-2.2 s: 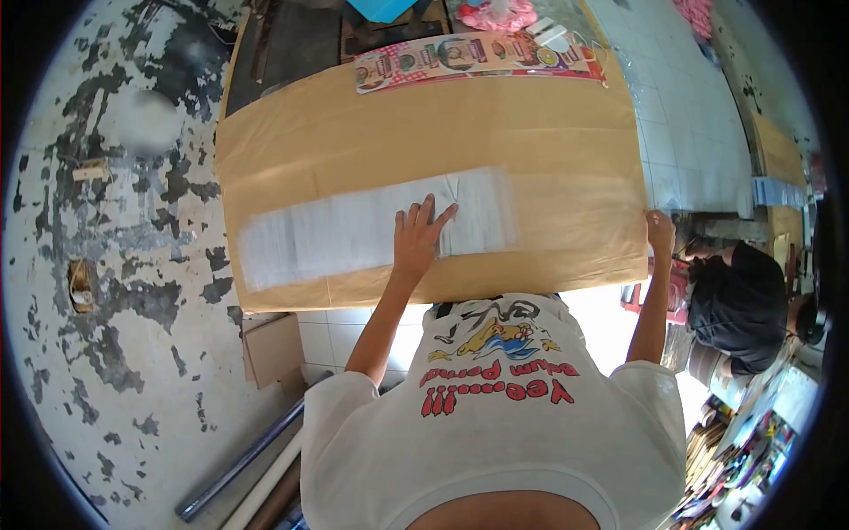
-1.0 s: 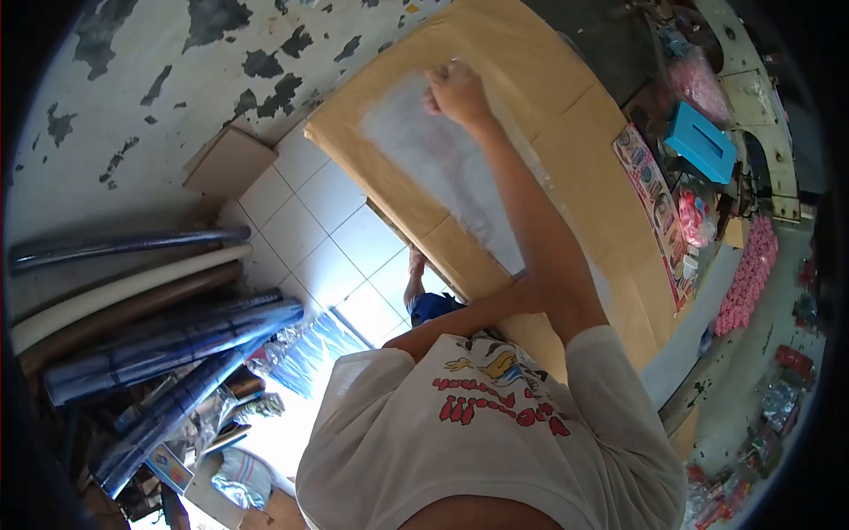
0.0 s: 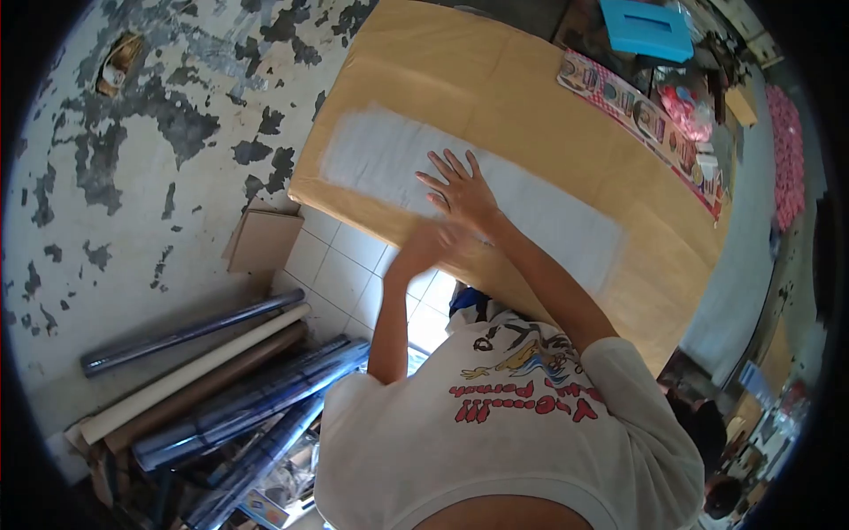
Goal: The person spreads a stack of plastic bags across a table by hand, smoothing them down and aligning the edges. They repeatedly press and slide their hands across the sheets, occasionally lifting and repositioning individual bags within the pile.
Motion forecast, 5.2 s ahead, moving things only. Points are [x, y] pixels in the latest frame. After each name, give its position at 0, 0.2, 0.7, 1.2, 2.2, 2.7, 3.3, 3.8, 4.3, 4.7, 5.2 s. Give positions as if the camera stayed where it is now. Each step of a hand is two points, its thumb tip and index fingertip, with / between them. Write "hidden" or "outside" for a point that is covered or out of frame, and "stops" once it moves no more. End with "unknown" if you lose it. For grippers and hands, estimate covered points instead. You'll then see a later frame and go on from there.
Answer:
long clear plastic bag film folded in layers: [471, 192] [478, 191] [487, 197] [478, 199] [484, 195] [485, 190] [484, 195] [463, 182] [436, 191] [439, 188] [468, 194]
left hand: [450, 243]/[460, 236] [393, 150]/[379, 146] [377, 137]/[372, 144] [345, 136]/[340, 145] [334, 135]/[332, 138] [327, 140]/[324, 138] [551, 265]/[569, 234] [530, 275]/[557, 230] [529, 253]/[542, 218] [522, 252]/[533, 215] [485, 263]/[495, 214]
right hand: [429, 196]/[420, 173] [431, 197]/[420, 174] [486, 203]/[487, 182] [653, 305]/[676, 323] [724, 336]/[727, 332] [762, 327]/[763, 326] [754, 327]/[749, 328] [796, 311]/[801, 292] [298, 134]/[302, 123] [530, 228]/[541, 205] [537, 232]/[551, 206]

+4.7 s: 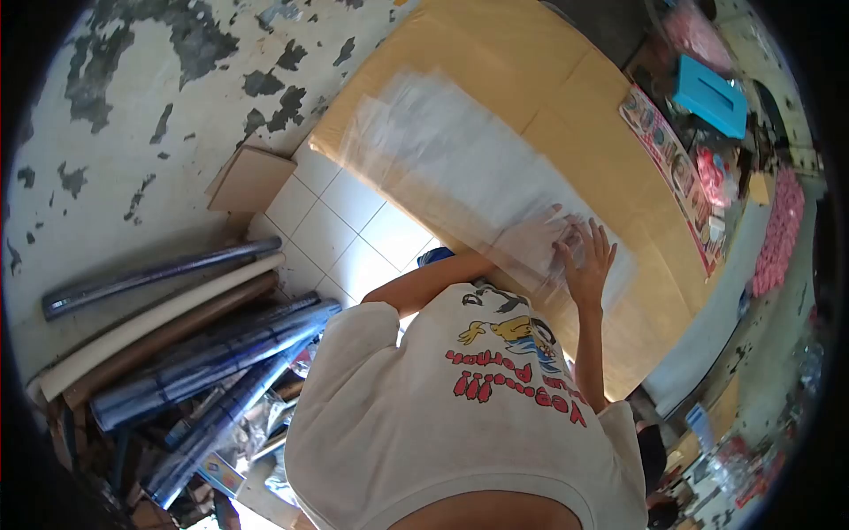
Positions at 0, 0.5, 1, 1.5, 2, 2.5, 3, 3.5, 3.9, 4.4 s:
long clear plastic bag film folded in layers: [484, 179] [517, 197] [513, 190] [531, 199] [525, 194] [535, 202] [530, 201] [515, 200] [505, 193] [515, 185]
left hand: [549, 265]/[569, 233] [521, 270]/[543, 226] [370, 134]/[372, 142] [493, 189]/[481, 152] [440, 127]/[436, 103] [471, 151]/[455, 104] [552, 275]/[573, 246] [551, 275]/[575, 246] [581, 305]/[593, 256] [583, 314]/[607, 267]
right hand: [565, 245]/[581, 226] [568, 249]/[586, 229] [569, 248]/[585, 229] [577, 238]/[601, 222] [574, 238]/[599, 220] [578, 234]/[603, 216] [609, 255]/[641, 252] [649, 359]/[646, 368] [653, 378]/[655, 372] [743, 350]/[746, 335]

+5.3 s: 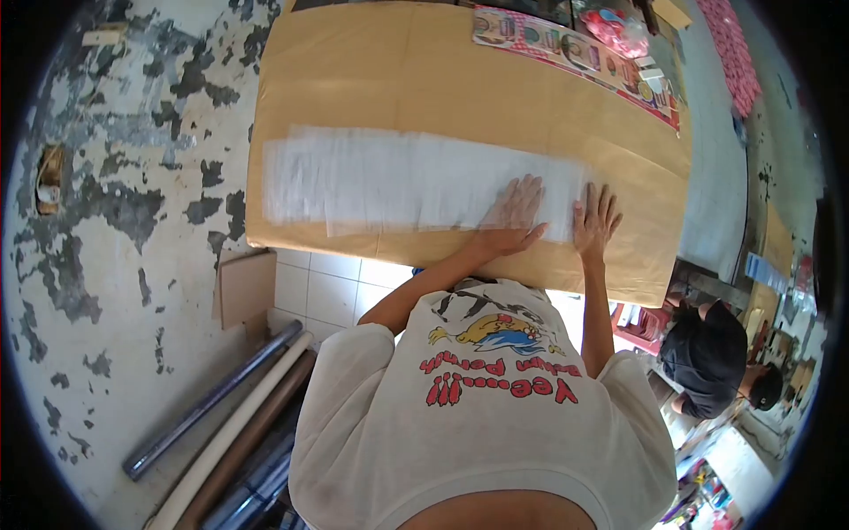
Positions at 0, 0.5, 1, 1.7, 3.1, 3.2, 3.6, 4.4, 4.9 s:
long clear plastic bag film folded in layers: [431, 183] [429, 180] [437, 183] [471, 182] [384, 182] [371, 188] [401, 176] [435, 180] [446, 181]
left hand: [547, 230]/[539, 190] [382, 199]/[365, 195] [276, 176]/[282, 186] [408, 168]/[398, 143] [545, 249]/[545, 215] [542, 249]/[540, 213] [485, 255]/[481, 220] [252, 182]/[249, 192] [262, 182]/[256, 190]
right hand: [575, 203]/[594, 184] [577, 203]/[592, 185] [599, 209]/[615, 198] [607, 182]/[625, 171] [647, 101]/[639, 75] [383, 127]/[370, 86] [549, 187]/[565, 166] [630, 222]/[658, 228] [666, 231]/[679, 247]

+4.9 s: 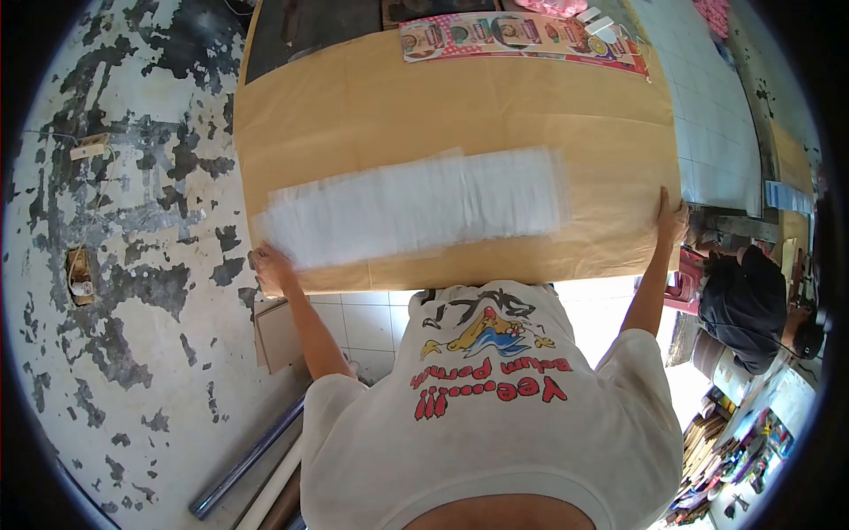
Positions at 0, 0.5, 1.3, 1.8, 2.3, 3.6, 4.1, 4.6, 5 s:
long clear plastic bag film folded in layers: [411, 205] [407, 209] [398, 213] [394, 215] [400, 211] [410, 208] [407, 208] [361, 225] [379, 217]
left hand: [262, 244]/[260, 251] [263, 243]/[261, 244] [269, 250]/[256, 246] [297, 244]/[280, 247] [268, 215]/[262, 222] [467, 243]/[457, 199] [468, 237]/[459, 201] [475, 236]/[453, 201] [482, 219]/[479, 195]
right hand: [663, 188]/[683, 200] [707, 198]/[703, 194] [499, 178]/[513, 148] [499, 180]/[512, 151] [453, 178]/[466, 144] [667, 189]/[673, 190] [715, 193]/[710, 186] [628, 64]/[614, 84] [734, 129]/[717, 139]

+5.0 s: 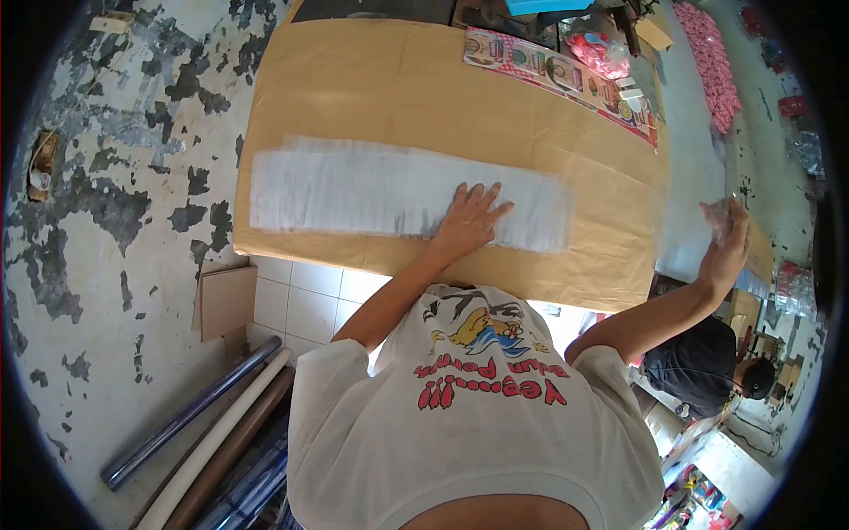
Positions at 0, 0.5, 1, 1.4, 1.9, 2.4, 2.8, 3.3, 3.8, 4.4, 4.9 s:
long clear plastic bag film folded in layers: [411, 192] [390, 191] [375, 197] [408, 194] [412, 194] [407, 200] [425, 196] [427, 195] [419, 194] [416, 197] [391, 191]
left hand: [496, 226]/[501, 203] [521, 227]/[534, 216] [491, 208]/[494, 183] [479, 245]/[479, 211] [289, 207]/[301, 211] [240, 226]/[246, 223] [352, 221]/[312, 223] [369, 193]/[354, 182] [370, 193]/[346, 178] [350, 195]/[340, 177] [292, 196]/[285, 184]
right hand: [738, 203]/[724, 206] [739, 207]/[730, 225] [502, 183]/[503, 158] [505, 200]/[510, 175] [507, 201]/[514, 178] [523, 200]/[548, 180] [526, 198]/[549, 181] [610, 229]/[637, 230] [657, 259]/[657, 259] [730, 161]/[715, 146] [201, 184]/[214, 182]

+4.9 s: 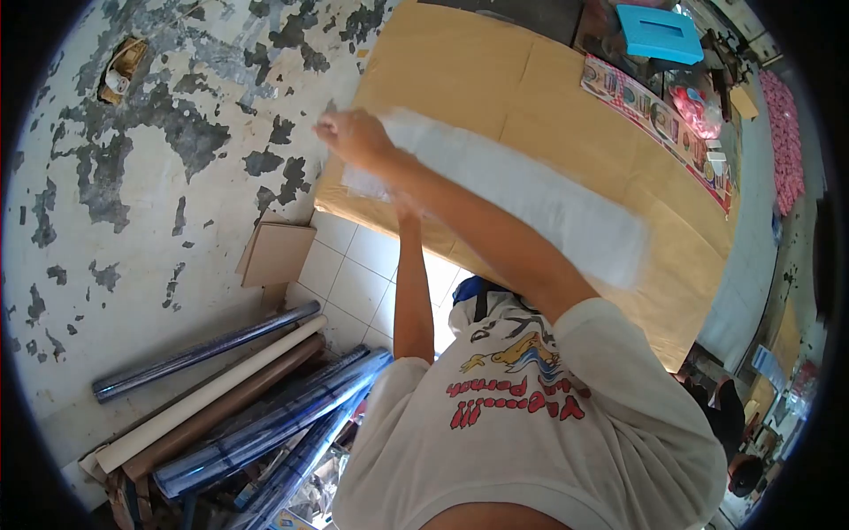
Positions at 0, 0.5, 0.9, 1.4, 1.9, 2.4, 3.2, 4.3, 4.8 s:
long clear plastic bag film folded in layers: [497, 189] [501, 197] [514, 200] [519, 200] [528, 200] [541, 193] [507, 191] [511, 196] [511, 200]
left hand: [394, 168]/[387, 154] [375, 176]/[365, 167] [363, 177]/[362, 169] [382, 158]/[341, 175] [390, 161]/[368, 145] [438, 175]/[424, 157] [452, 187]/[445, 158] [378, 159]/[362, 159] [402, 184]/[391, 174]
right hand: [313, 126]/[326, 130] [376, 175]/[369, 170] [654, 292]/[682, 298] [688, 295]/[701, 301] [728, 308]/[723, 307] [808, 248]/[798, 239] [289, 139]/[291, 118] [514, 189]/[526, 155] [515, 188]/[527, 155]

